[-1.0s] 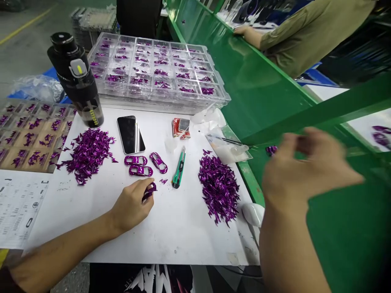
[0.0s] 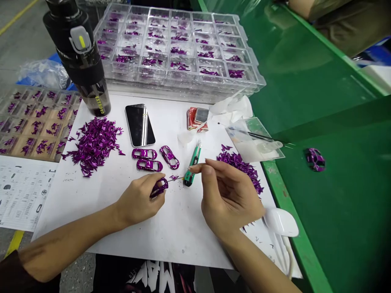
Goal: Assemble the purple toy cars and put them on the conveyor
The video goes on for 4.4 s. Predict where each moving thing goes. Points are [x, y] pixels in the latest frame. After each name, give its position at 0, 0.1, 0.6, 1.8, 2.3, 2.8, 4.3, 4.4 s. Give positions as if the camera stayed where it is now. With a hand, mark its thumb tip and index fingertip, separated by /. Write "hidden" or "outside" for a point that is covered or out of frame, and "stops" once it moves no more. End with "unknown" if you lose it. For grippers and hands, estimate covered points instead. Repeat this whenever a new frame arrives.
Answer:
purple toy car body: [159, 188] [158, 187] [159, 188] [159, 191] [160, 191] [176, 204] hidden hidden
purple toy car body: [315, 160] [315, 160] [315, 160] [315, 160] [315, 160] [315, 160] [180, 217] [174, 215]
left hand: [162, 188]/[167, 176] [164, 190]/[166, 177] [165, 192]/[166, 181] [170, 192]/[172, 178] [173, 196]/[174, 180] [178, 212]/[177, 187] [170, 189]/[165, 169] [169, 187]/[164, 167]
right hand: [200, 171]/[205, 161] [199, 173]/[205, 164] [187, 178]/[192, 168] unknown

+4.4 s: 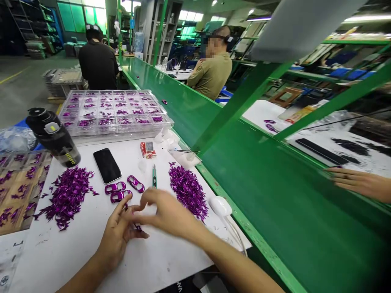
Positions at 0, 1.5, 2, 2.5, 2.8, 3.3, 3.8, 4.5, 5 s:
purple toy car body: [134, 222] [132, 210] [132, 214] [133, 217] [132, 217] [130, 217] [132, 217] [133, 217] [126, 208]
white glue bottle: hidden [162, 220] [151, 162] [138, 168] stops
small purple plastic part: hidden hidden hidden hidden hidden hidden hidden [177, 186] [128, 194]
left hand: [133, 206]/[131, 193] [135, 210]/[128, 189] [131, 205]/[126, 189] [132, 206]/[127, 191] [134, 207]/[129, 192] [133, 208]/[128, 193] [132, 208]/[129, 194] [133, 206]/[129, 194] [124, 195]/[121, 190]
right hand: [133, 206]/[142, 204] [147, 211]/[152, 223] [149, 161]/[151, 159] [160, 180]/[160, 180] [179, 202]/[179, 201] [176, 203]/[176, 200] [177, 197]/[178, 196] [174, 185]/[183, 187] [135, 195]/[126, 183]

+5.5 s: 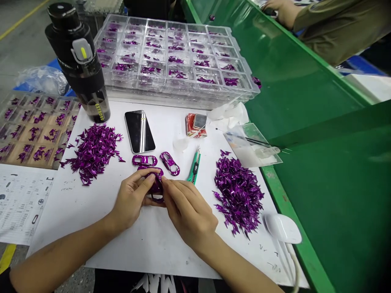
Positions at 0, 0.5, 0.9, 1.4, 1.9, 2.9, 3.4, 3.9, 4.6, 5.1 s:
purple toy car body: [156, 186] [154, 187] [156, 187] [168, 198] [158, 198] [152, 184] [152, 185] [154, 190] [155, 199] [148, 182]
white glue bottle: [181, 145] [181, 145] [181, 145] [181, 145] [187, 145] [223, 230] [226, 231] [183, 145] stops
small purple plastic part: hidden hidden hidden hidden hidden hidden hidden hidden [121, 161] [162, 171]
left hand: [157, 175]/[160, 172] [154, 173]/[157, 172] [155, 176]/[158, 173] [173, 204]/[175, 177] [169, 200]/[163, 182] [170, 192]/[161, 170] [169, 193]/[160, 170] [163, 191]/[163, 177] [167, 206]/[158, 205] [156, 180]/[151, 167]
right hand: [166, 190]/[160, 178] [154, 190]/[153, 179] [152, 184]/[154, 180] [170, 206]/[172, 190] [180, 143]/[182, 142] [193, 210]/[203, 231] [192, 211]/[201, 228] [177, 146]/[187, 144] [125, 163]/[122, 162] [162, 175]/[168, 175]

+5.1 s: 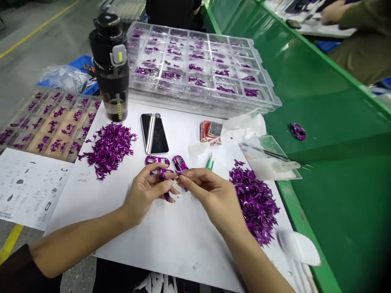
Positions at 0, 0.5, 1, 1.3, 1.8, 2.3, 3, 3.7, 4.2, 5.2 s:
purple toy car body: [164, 183] [168, 186] [164, 184] [165, 183] [172, 196] [171, 197] [172, 195] [172, 195] [171, 197] [194, 212]
small purple plastic part: [178, 174] [181, 177] [169, 184] hidden hidden hidden hidden hidden hidden hidden
left hand: [173, 181]/[167, 168] [178, 187]/[171, 171] [171, 189]/[169, 172] [174, 192]/[171, 165] [179, 200]/[172, 168] [170, 200]/[181, 190] [170, 197]/[180, 187] [178, 199]/[179, 191] [180, 201]/[183, 187] [195, 220]/[193, 197]
right hand: [179, 177]/[183, 179] [183, 181]/[179, 175] [170, 190]/[167, 181] [171, 188]/[167, 181] [188, 196]/[179, 180] outside [202, 182]/[206, 172] [199, 184]/[210, 176] outside [195, 231]/[199, 214]

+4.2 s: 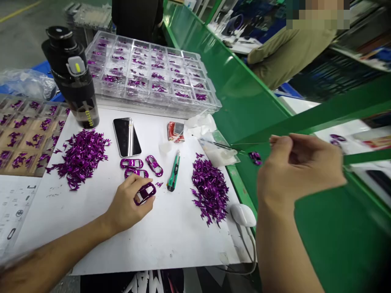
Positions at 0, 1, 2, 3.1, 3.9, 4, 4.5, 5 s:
purple toy car body: [144, 194] [160, 202] [260, 186] hidden hidden hidden hidden hidden
purple toy car body: [255, 158] [255, 158] hidden [144, 189] [146, 189] [146, 188] [146, 192] [146, 194]
white glue bottle: [166, 147] [166, 147] hidden [205, 221] [193, 224] [194, 224] [193, 153] [163, 151]
left hand: [152, 195]/[154, 182] [160, 210]/[160, 190] [165, 206]/[166, 191] [157, 193]/[150, 169] [158, 194]/[151, 170] [157, 194]/[151, 170] [154, 190]/[151, 171] [155, 191]/[153, 176]
right hand: [289, 138]/[291, 133] [162, 219]/[163, 203] [245, 187]/[259, 185] [188, 200]/[204, 220] [179, 207]/[176, 223] [179, 207]/[175, 223] [193, 154]/[186, 151] [194, 181]/[191, 180]

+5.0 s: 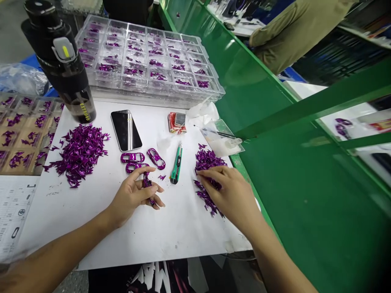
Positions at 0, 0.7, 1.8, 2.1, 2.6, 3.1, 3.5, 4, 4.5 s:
purple toy car body: [148, 188] [150, 193] [141, 182] [143, 182] [145, 184] [150, 186] [145, 186] [142, 181] [143, 182]
white glue bottle: [164, 143] [164, 143] [164, 143] [164, 143] [164, 143] [164, 143] [206, 166] [203, 216] [203, 213]
small purple plastic part: hidden [207, 179] [144, 173] hidden hidden hidden hidden hidden hidden
left hand: [158, 185]/[155, 170] [164, 191]/[157, 173] [142, 168]/[143, 168] [144, 170]/[145, 168] [147, 178]/[151, 171] [159, 195]/[157, 177] [154, 185]/[151, 169] [158, 189]/[148, 167] [158, 188]/[148, 168]
right hand: [198, 172]/[194, 171] [212, 182]/[209, 176] [149, 183]/[142, 173] [139, 185]/[141, 174] [144, 183]/[144, 180] [166, 149]/[172, 139] [201, 149]/[200, 160] [179, 204]/[191, 220] [181, 202]/[190, 219]

